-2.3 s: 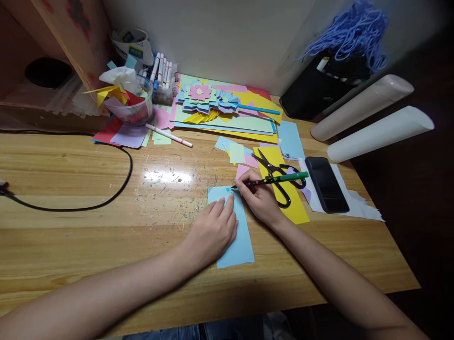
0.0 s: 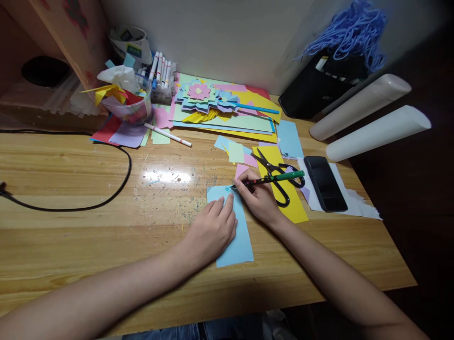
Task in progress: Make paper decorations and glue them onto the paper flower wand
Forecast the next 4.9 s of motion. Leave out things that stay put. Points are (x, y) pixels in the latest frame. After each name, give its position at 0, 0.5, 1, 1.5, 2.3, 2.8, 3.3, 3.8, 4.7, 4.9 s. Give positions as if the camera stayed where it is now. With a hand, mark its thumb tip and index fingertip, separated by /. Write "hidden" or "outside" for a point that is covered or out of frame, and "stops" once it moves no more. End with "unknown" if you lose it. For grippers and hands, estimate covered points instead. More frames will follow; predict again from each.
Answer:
black patterned marker with green cap: (269, 179) (266, 180) (265, 179) (266, 178) (269, 178) (266, 178) (267, 179) (266, 178) (265, 179) (290, 175)
right hand: (235, 181)/(239, 190) (234, 183)/(237, 190) (234, 183)/(238, 190) (235, 182)/(239, 190) (236, 181)/(240, 190) (236, 181)/(240, 190) (235, 182)/(239, 190) (235, 182)/(239, 190) (238, 181)/(241, 190) (255, 169)/(254, 174)

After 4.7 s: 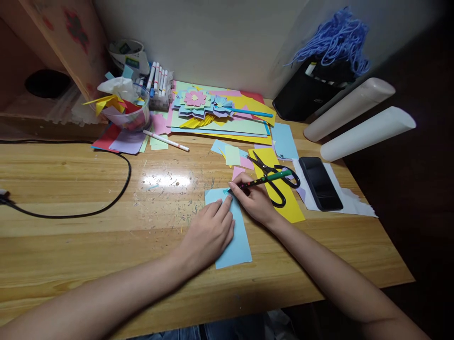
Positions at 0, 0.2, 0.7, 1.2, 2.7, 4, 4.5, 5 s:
black patterned marker with green cap: (260, 180) (284, 176) (271, 197) (273, 189) (272, 190) (274, 188) (278, 183) (271, 184)
left hand: (234, 221)/(231, 213) (236, 223)/(232, 216) (241, 234)/(238, 224) (241, 232)/(240, 217) (241, 234)/(240, 220) (241, 234)/(241, 219) (239, 230)/(236, 221) (239, 229)/(233, 223)
right hand: (234, 183)/(238, 192) (250, 172)/(250, 176) (235, 187)/(241, 188) (235, 186)/(247, 198) (236, 186)/(250, 198) (238, 184)/(252, 197) (243, 178)/(251, 192) (239, 181)/(240, 180)

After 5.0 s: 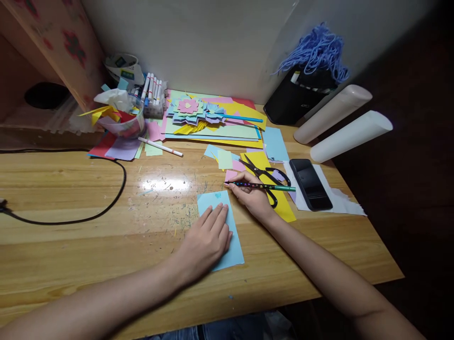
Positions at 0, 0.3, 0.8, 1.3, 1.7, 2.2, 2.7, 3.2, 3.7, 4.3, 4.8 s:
black patterned marker with green cap: (260, 186) (257, 191) (259, 199) (259, 200) (258, 199) (258, 197) (260, 195) (258, 189) stops
right hand: (230, 185)/(231, 183) (227, 195)/(228, 193) (228, 203)/(231, 202) (228, 204)/(230, 202) (227, 205)/(230, 203) (227, 205)/(230, 205) (228, 204)/(232, 203) (227, 193)/(235, 198) (227, 196)/(235, 200) (226, 198)/(234, 202) (226, 192)/(232, 201)

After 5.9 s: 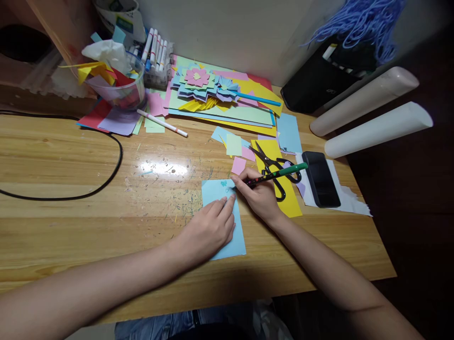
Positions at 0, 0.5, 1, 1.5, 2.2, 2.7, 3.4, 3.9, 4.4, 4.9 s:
black patterned marker with green cap: (270, 176) (271, 178) (268, 177) (270, 190) (272, 188) (270, 188) (273, 186) (271, 186) (272, 185) (273, 183)
right hand: (233, 178)/(241, 190) (233, 180)/(240, 190) (232, 180)/(240, 191) (235, 179)/(236, 180) (230, 181)/(239, 193) stops

